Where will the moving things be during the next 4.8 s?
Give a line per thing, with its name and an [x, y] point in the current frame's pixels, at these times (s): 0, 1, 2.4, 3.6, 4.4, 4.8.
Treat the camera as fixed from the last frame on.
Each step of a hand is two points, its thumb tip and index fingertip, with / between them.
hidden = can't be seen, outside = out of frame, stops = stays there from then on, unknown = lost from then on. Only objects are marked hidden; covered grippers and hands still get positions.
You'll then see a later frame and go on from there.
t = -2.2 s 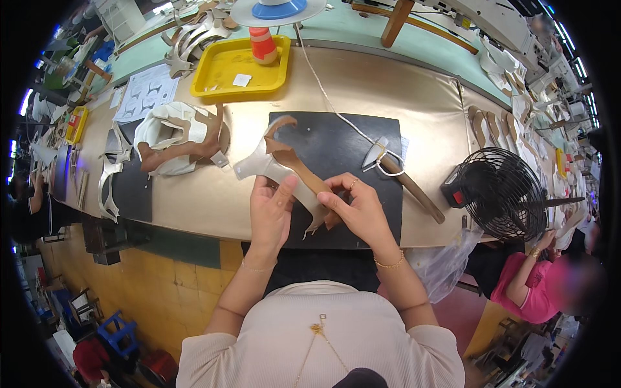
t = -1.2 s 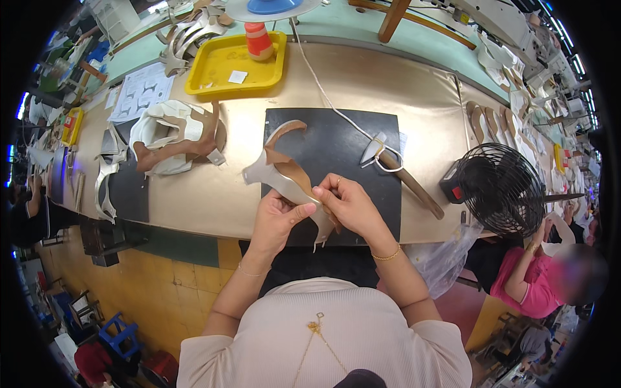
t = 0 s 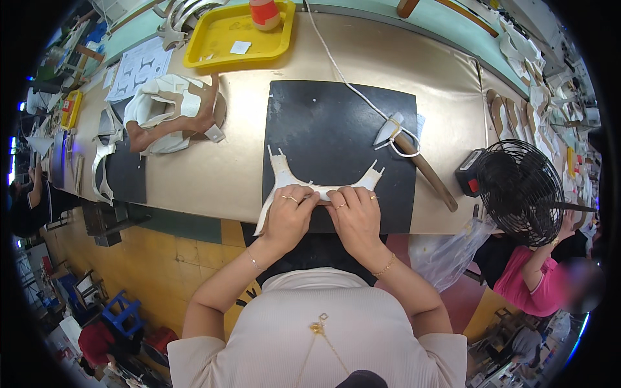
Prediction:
left hand: [311, 206]/[317, 194] [317, 204]/[318, 202] [310, 189]/[310, 176] [295, 195]/[295, 187] [308, 192]/[305, 183] [305, 194]/[308, 178]
right hand: [333, 207]/[334, 198] [327, 206]/[333, 204] [324, 188]/[342, 181] [326, 189]/[339, 178] [325, 190]/[337, 179] [326, 214]/[324, 202]

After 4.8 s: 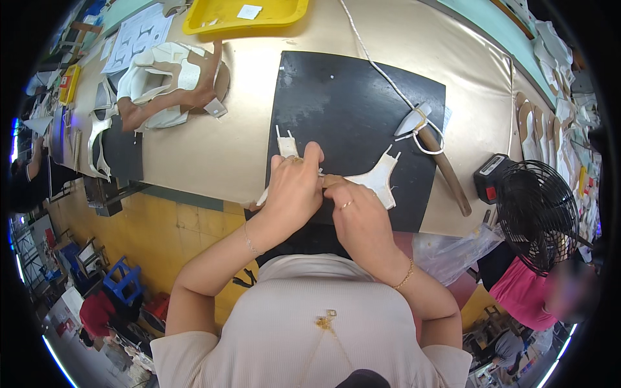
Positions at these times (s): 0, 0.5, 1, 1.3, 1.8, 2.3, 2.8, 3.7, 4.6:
left hand: [313, 179]/[317, 163] [319, 176]/[323, 161] [308, 177]/[324, 150] [305, 175]/[319, 147] [309, 178]/[315, 156] [311, 176]/[315, 153] [293, 191]/[297, 168] [298, 164]/[288, 164] [309, 174]/[290, 165]
right hand: [334, 206]/[333, 192] [326, 207]/[325, 186] [325, 211]/[322, 185] [324, 213]/[321, 186] [323, 214]/[322, 187] [324, 208]/[323, 181] stops

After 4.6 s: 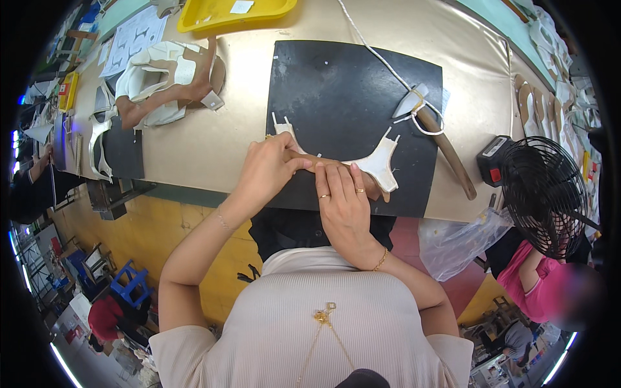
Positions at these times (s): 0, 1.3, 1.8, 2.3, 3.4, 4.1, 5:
white and tan leather shoe upper: [327, 162] [328, 162] [328, 161] [327, 161] [331, 157] [334, 151] [335, 145]
left hand: [309, 162]/[289, 154] [290, 158]/[281, 158] [299, 161]/[282, 156] [300, 152]/[286, 148] [310, 147]/[299, 147] [305, 143]/[301, 136] [269, 163]/[267, 156]
right hand: [324, 194]/[323, 164] [325, 194]/[322, 164] [325, 195]/[322, 163] [325, 195]/[321, 162] [310, 196]/[316, 157] [303, 193]/[314, 151] [321, 170]/[313, 139]

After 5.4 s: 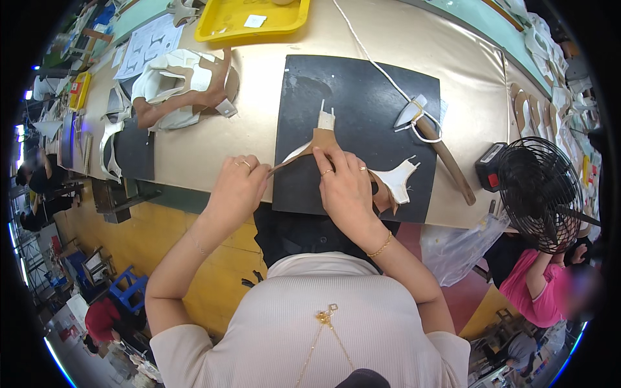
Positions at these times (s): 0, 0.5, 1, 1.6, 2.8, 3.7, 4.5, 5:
left hand: [265, 176]/[268, 170] [256, 180]/[252, 179] [273, 171]/[271, 182] [254, 187]/[251, 185] [266, 189]/[266, 192] [284, 199]/[270, 168] [299, 156]/[293, 159] [304, 151]/[295, 160]
right hand: [326, 177]/[319, 147] [323, 179]/[317, 149] [324, 179]/[317, 149] [325, 183]/[317, 152] [322, 182]/[317, 150] [320, 182]/[316, 151] [320, 184]/[321, 151] [312, 186]/[320, 147]

